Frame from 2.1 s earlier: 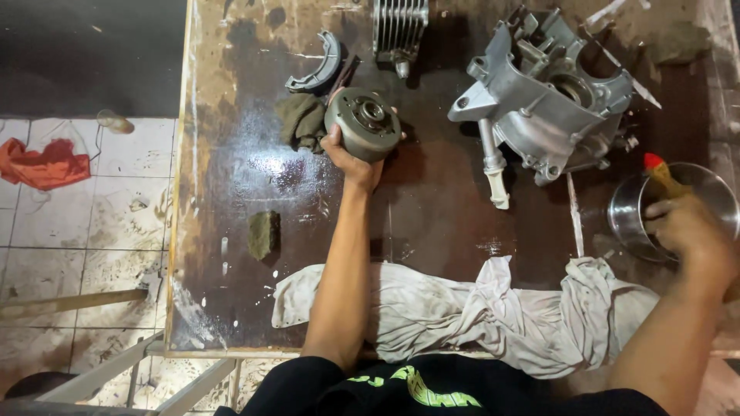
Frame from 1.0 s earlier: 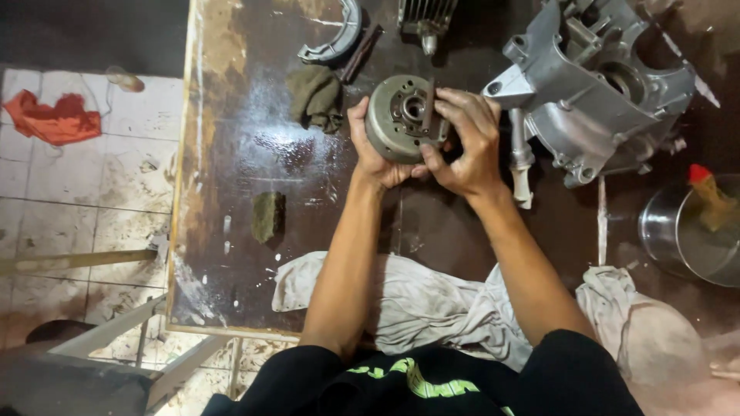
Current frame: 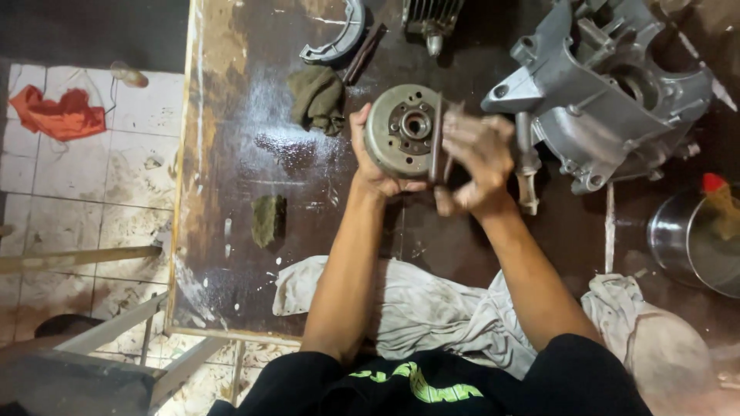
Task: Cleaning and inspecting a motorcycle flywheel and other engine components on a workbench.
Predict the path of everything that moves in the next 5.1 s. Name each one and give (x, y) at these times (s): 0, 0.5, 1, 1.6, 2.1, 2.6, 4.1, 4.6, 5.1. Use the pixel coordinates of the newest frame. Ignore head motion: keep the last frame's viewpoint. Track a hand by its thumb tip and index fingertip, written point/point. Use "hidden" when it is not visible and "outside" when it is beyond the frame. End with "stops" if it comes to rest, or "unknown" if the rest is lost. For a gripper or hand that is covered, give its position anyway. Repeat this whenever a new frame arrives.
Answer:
round metal flywheel: (408, 131) (407, 123) (393, 123) (391, 119) (407, 125) (396, 118) (401, 122) (410, 123) (400, 120)
folded brown sandpaper: (439, 141) (438, 122) (423, 106) (425, 126) (435, 107) (430, 129) (436, 132) (434, 108) (411, 135)
left hand: (365, 101)/(432, 105) (358, 105)/(417, 96) (346, 112)/(402, 96) (346, 112)/(404, 94) (355, 112)/(414, 96) (349, 107)/(415, 95) (353, 108)/(415, 94) (357, 114)/(412, 97) (354, 113)/(410, 99)
right hand: (429, 176)/(445, 133) (419, 162)/(434, 122) (429, 136)/(422, 112) (430, 149)/(427, 124) (431, 141)/(433, 117) (435, 155)/(430, 129) (436, 149)/(445, 123) (436, 141)/(438, 104) (431, 158)/(426, 121)

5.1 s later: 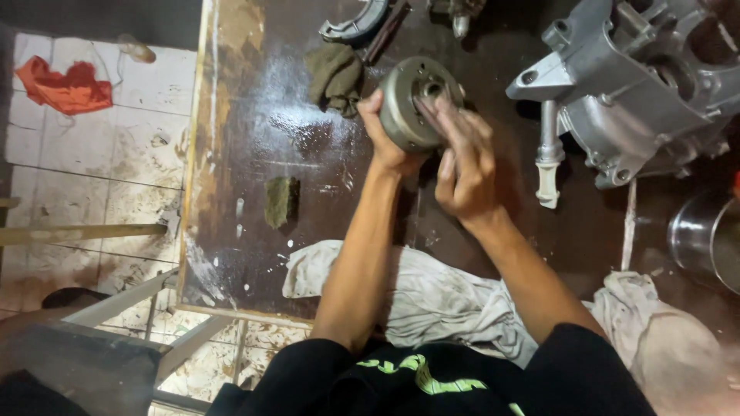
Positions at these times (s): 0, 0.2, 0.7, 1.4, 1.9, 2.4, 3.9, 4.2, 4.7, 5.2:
round metal flywheel: (419, 103) (421, 107) (426, 108) (410, 100) (395, 99) (401, 96) (419, 99) (422, 97) (419, 88) (426, 92)
folded brown sandpaper: (431, 118) (439, 102) (457, 98) (443, 85) (435, 91) (439, 106) (455, 91) (458, 92) (452, 77) (456, 67)
left hand: (371, 93)/(430, 80) (374, 95)/(429, 76) (375, 93)/(433, 75) (361, 96)/(413, 70) (367, 104)/(395, 73) (370, 112)/(398, 80) (376, 87)/(433, 68) (372, 80)/(431, 65) (373, 72)/(435, 64) (383, 70)/(448, 60)
right hand: (451, 144)/(449, 104) (449, 140)/(450, 97) (452, 128)/(461, 83) (441, 121)/(449, 81) (435, 131)/(443, 94) (436, 133)/(443, 98) (459, 129)/(460, 85) (457, 130)/(458, 85) (457, 111)/(457, 73) (457, 105)/(460, 66)

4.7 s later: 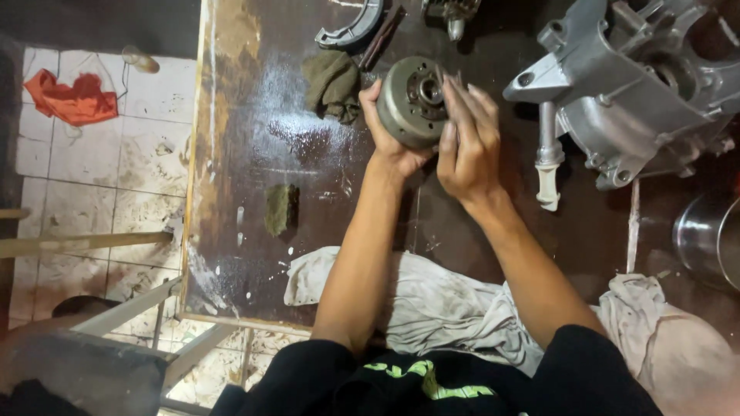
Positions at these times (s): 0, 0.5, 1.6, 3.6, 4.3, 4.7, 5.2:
folded brown sandpaper: (445, 90) (449, 81) (441, 83) outside hidden hidden (452, 135)
red-tipped wooden brush: outside outside outside outside outside (730, 195) (730, 195)
left hand: (370, 88)/(430, 77) (379, 85)/(441, 73) (375, 82)/(436, 73) (378, 77)/(454, 59) (366, 88)/(459, 55) (377, 85)/(467, 59) (378, 80)/(452, 63)
right hand: (451, 123)/(450, 87) (451, 117)/(452, 79) (447, 120)/(456, 64) outside (717, 247)/(738, 234) unknown

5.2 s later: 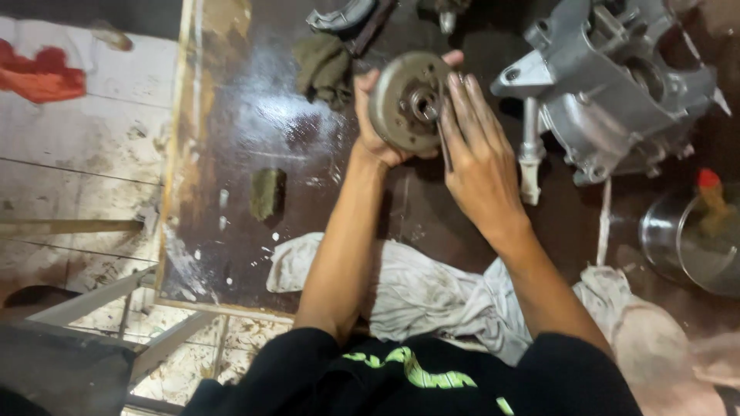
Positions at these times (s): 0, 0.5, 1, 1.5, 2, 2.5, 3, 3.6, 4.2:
folded brown sandpaper: (443, 129) (463, 96) (456, 122) (460, 96) (453, 96) (454, 112) (419, 118) (428, 117) (421, 98)
left hand: (370, 66)/(447, 55) (380, 70)/(457, 76) (381, 76)/(458, 68) (381, 76)/(454, 78) (377, 79)/(437, 73) (373, 73)/(453, 60) (376, 82)/(438, 42) (390, 104)/(426, 40) (386, 92)/(427, 55)
right hand: (456, 134)/(444, 94) (461, 137)/(447, 81) (457, 145)/(443, 94) (432, 142)/(447, 83) (414, 150)/(448, 87) (423, 142)/(446, 97) (398, 151)/(426, 96) (392, 149)/(447, 88) (411, 127)/(427, 82)

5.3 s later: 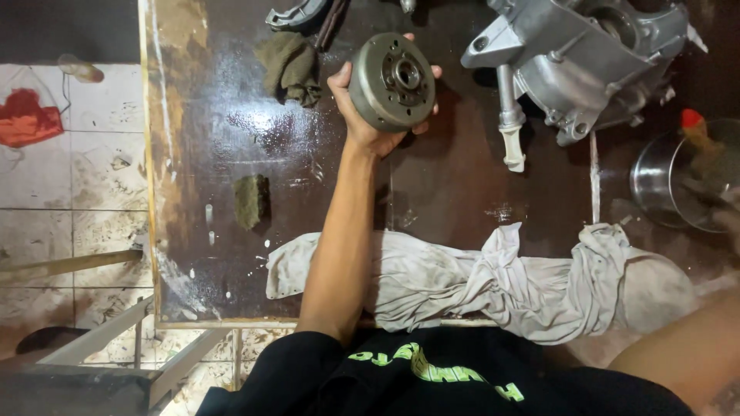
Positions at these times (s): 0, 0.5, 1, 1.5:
round metal flywheel: (392, 82) (380, 86) (375, 83) (375, 80)
red-tipped wooden brush: (703, 144) (714, 121) (690, 141) (690, 141)
left hand: (340, 62)/(410, 37) (328, 69)/(397, 42) (322, 65)/(392, 36) (325, 64)/(395, 37)
right hand: (693, 200)/(694, 189) (671, 188)/(677, 174) unknown

